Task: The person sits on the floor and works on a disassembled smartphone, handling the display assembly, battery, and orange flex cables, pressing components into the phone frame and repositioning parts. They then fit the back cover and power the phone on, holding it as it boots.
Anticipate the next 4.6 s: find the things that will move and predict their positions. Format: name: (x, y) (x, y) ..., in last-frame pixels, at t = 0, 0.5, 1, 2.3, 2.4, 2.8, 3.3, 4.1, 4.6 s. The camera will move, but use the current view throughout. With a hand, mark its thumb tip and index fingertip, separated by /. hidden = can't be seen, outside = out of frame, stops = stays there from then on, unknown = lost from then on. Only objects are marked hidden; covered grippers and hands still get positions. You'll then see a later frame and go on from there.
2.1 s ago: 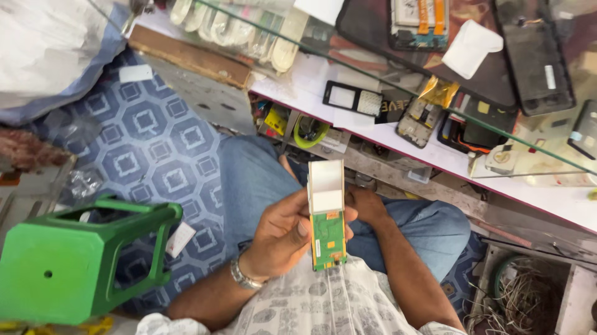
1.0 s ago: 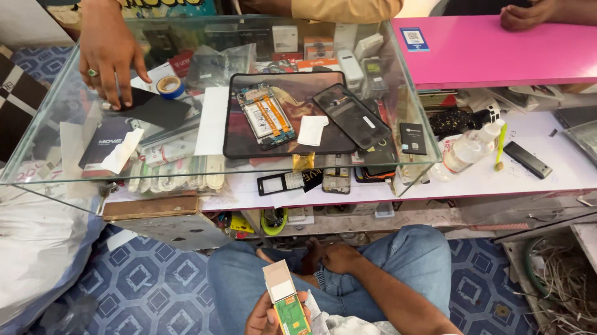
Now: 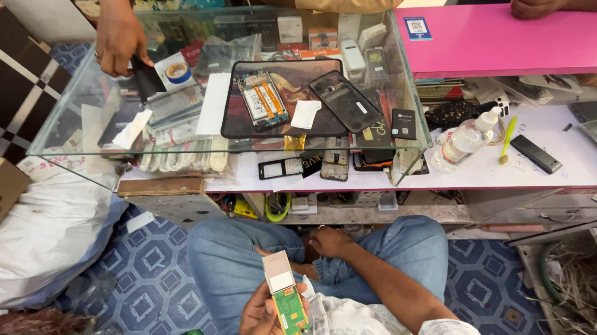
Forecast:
green phone circuit board with attached display: (285, 294) (260, 282) (226, 281) (197, 278) (196, 278) (217, 291) (212, 283) outside outside
left hand: (270, 303)/(281, 273) (240, 295)/(256, 263) (205, 296)/(231, 265) (168, 298)/(203, 258) (166, 299)/(202, 259) (191, 309)/(224, 271) (181, 313)/(220, 276) outside/(235, 304) outside/(243, 324)
right hand: (307, 242)/(306, 235) (262, 212)/(278, 226) (258, 214)/(285, 224) (269, 251)/(283, 253) (261, 244)/(269, 246) (271, 280)/(269, 266) (298, 283)/(299, 284) (282, 329)/(275, 315) outside

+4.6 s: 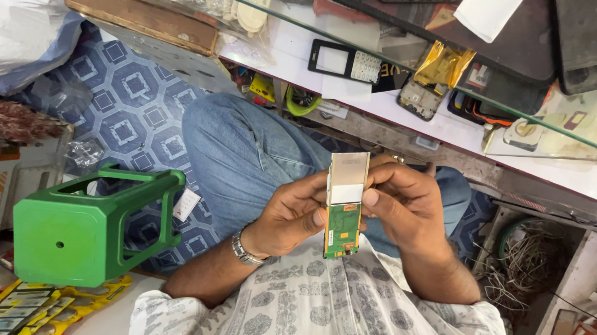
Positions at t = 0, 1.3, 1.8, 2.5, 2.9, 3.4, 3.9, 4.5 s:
green phone circuit board with attached display: (345, 205) (380, 216) (372, 220) (367, 249) (365, 238) (385, 251) (385, 242) (389, 235)
left hand: (322, 215)/(353, 175) (363, 233)/(386, 188) (360, 223)/(366, 195) (363, 239)/(355, 176) (348, 243)/(336, 176) (352, 265)/(355, 200) (353, 259)/(361, 203) (358, 252)/(369, 203)
right hand: (371, 194)/(363, 188) (398, 201)/(395, 204) (394, 213)/(389, 212) (380, 239)/(378, 243) (388, 286)/(398, 221) (410, 285)/(423, 233) (412, 275)/(424, 217) (417, 265)/(429, 210)

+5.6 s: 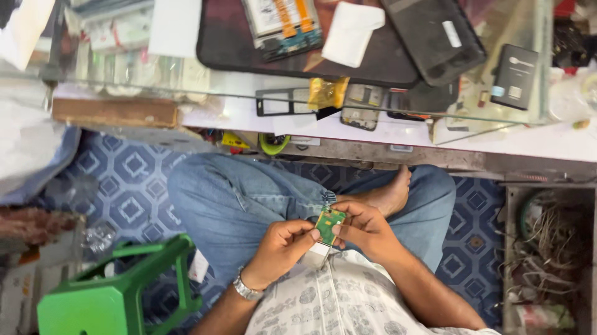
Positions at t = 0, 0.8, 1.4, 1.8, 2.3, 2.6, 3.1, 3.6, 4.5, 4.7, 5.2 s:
green phone circuit board with attached display: (324, 236) (276, 200) (282, 191) (272, 191) (281, 203) (283, 203) (289, 213) (292, 215) (289, 204) stops
left hand: (317, 235)/(322, 239) (268, 200)/(272, 193) (270, 189)/(280, 178) (256, 182)/(271, 167) (265, 194)/(286, 183) (265, 195)/(290, 178) (275, 209)/(294, 183) (287, 218)/(292, 184) (291, 212)/(273, 183) (290, 210)/(275, 183) (290, 213)/(278, 185)
right hand: (336, 227)/(327, 213) (286, 231)/(283, 216) (296, 212)/(291, 202) (291, 213)/(288, 199) (311, 195)/(309, 170) (319, 188)/(315, 171) (308, 196)/(300, 183) (310, 200)/(305, 191) (310, 193)/(306, 190) (312, 191)/(305, 190) (312, 196)/(305, 194)

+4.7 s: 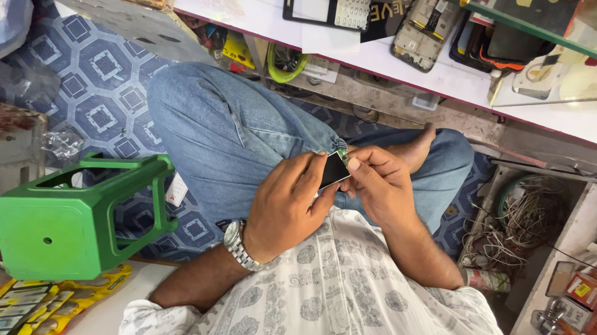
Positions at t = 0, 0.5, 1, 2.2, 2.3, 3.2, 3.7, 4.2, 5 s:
green phone circuit board with attached display: (331, 176) (334, 177) (344, 185) (328, 189) (331, 187) (342, 184) (340, 180) (329, 169) (273, 148)
left hand: (332, 187)/(324, 152) (332, 190)/(328, 156) (346, 198)/(340, 169) (314, 213)/(318, 169) (311, 212)/(315, 168) (299, 209)/(307, 175) (297, 197)/(305, 162) (335, 192)/(342, 170) (245, 148)/(275, 138)
right hand: (357, 163)/(347, 161) (355, 169)/(346, 164) (363, 188)/(361, 176) (368, 176)/(366, 171) (373, 175)/(369, 171) (385, 174)/(381, 168) (379, 178)/(373, 167) (344, 176)/(340, 167) (352, 176)/(339, 167)

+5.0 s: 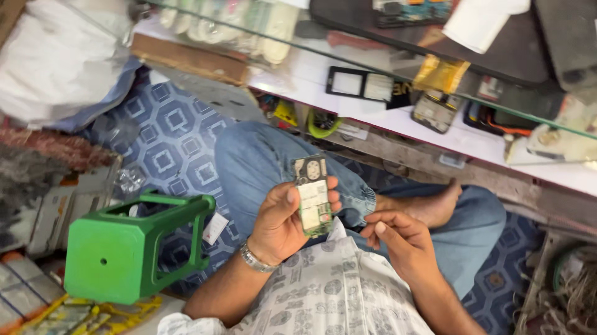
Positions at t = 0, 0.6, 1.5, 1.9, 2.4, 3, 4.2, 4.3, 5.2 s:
green phone circuit board with attached display: (313, 195) (317, 207) (323, 207) (325, 203) (357, 209) (366, 223) (349, 229) (346, 229) (363, 229)
black phone battery: outside outside outside outside outside outside outside outside (411, 230)
left hand: (291, 194)/(315, 187) (289, 207)/(321, 194) (292, 210)/(321, 208) (295, 207)/(325, 196) (365, 225)/(361, 205) (363, 227)/(365, 205) (351, 226)/(357, 215) (349, 223)/(356, 213) (366, 225)/(373, 217)
right hand: (381, 227)/(369, 218) (378, 204)/(373, 210) (373, 196)/(369, 190) (369, 196)/(367, 191) (374, 222)/(364, 218) (377, 225)/(375, 224) outside outside (429, 230)/(418, 222)

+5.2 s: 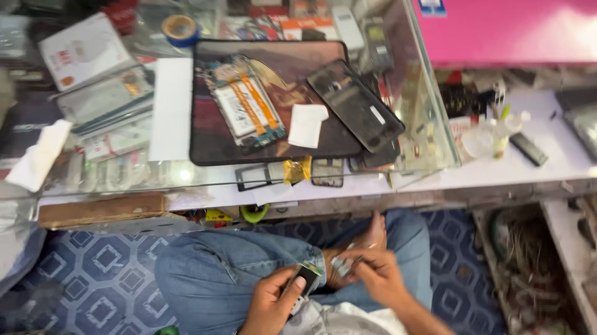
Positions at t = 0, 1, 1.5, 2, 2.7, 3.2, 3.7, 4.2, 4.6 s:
green phone circuit board with attached display: (300, 287) (302, 274) (280, 274) (281, 273) (279, 280) (277, 279) (281, 272) stops
black phone battery: (344, 266) (316, 264) (330, 245) (338, 254) (310, 275) (289, 267) (287, 269) (289, 273) (290, 274)
left hand: (300, 282)/(305, 272) (309, 286)/(303, 265) (277, 274)/(284, 269) (265, 272)/(288, 263) (262, 282)/(283, 271) (261, 276)/(280, 269) (262, 271)/(277, 264) stops
right hand: (353, 260)/(342, 258) (317, 256)/(316, 269) (336, 244)/(329, 232) (341, 252)/(330, 239) (317, 267)/(310, 257) (289, 262)/(284, 250) (287, 273)/(277, 253) (288, 277)/(281, 258) (289, 277)/(281, 257)

